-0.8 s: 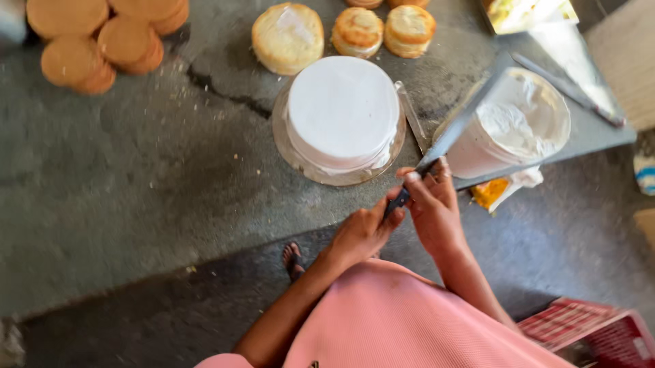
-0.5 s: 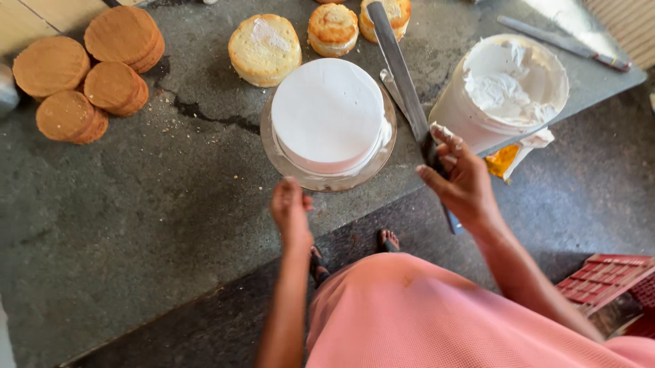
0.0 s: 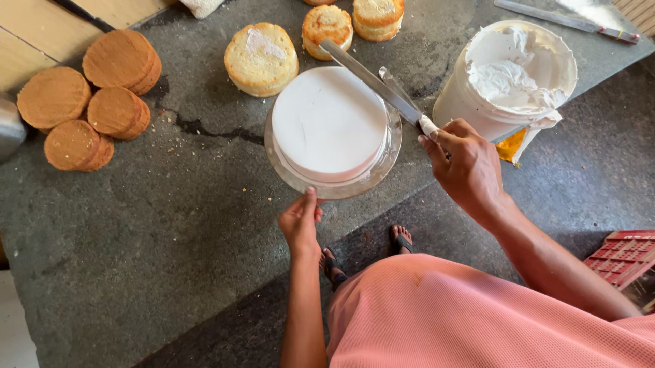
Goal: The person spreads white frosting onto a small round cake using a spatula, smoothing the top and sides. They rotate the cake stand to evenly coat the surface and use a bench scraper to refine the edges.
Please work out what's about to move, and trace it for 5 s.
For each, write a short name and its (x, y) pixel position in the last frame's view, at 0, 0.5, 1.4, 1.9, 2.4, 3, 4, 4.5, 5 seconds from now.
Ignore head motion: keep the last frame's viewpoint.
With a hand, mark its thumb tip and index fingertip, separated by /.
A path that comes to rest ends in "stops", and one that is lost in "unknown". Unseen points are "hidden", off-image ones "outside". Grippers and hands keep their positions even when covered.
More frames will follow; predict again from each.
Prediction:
long metal spatula with dark handle: (393, 99) (386, 109) (356, 157) (511, 99) (488, 136) (462, 124) (222, 160) (50, 285) (38, 362)
left hand: (310, 187)/(318, 195) (313, 191)/(323, 197) (338, 197)/(346, 200) (452, 192)/(462, 220) (391, 236)/(383, 258) (401, 211)/(396, 240) (238, 271)/(257, 263) outside outside
right hand: (425, 140)/(427, 132) (416, 149)/(420, 143) (406, 190)/(395, 189) (503, 118)/(488, 112) (634, 23)/(613, 17) (572, 73)/(593, 69) (239, 224)/(242, 195) (107, 317)/(95, 296) outside

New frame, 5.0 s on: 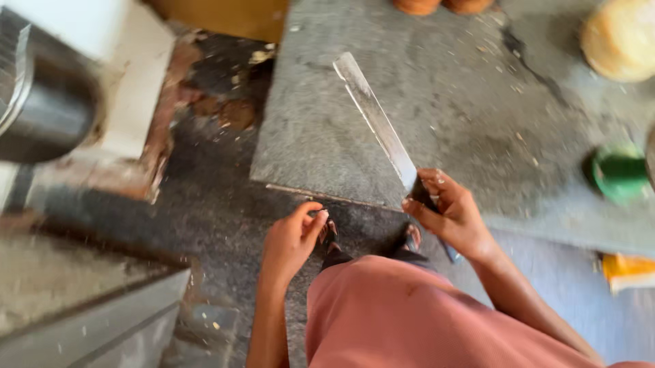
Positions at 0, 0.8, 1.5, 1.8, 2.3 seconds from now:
long metal spatula with dark handle: (397, 155) (524, 198) (588, 199) outside outside
left hand: (325, 212)/(318, 205) (454, 167)/(448, 158) (541, 175)/(532, 163) (595, 215)/(593, 206) outside
right hand: (407, 202)/(410, 179) (506, 209)/(512, 201) (582, 229)/(590, 216) outside outside

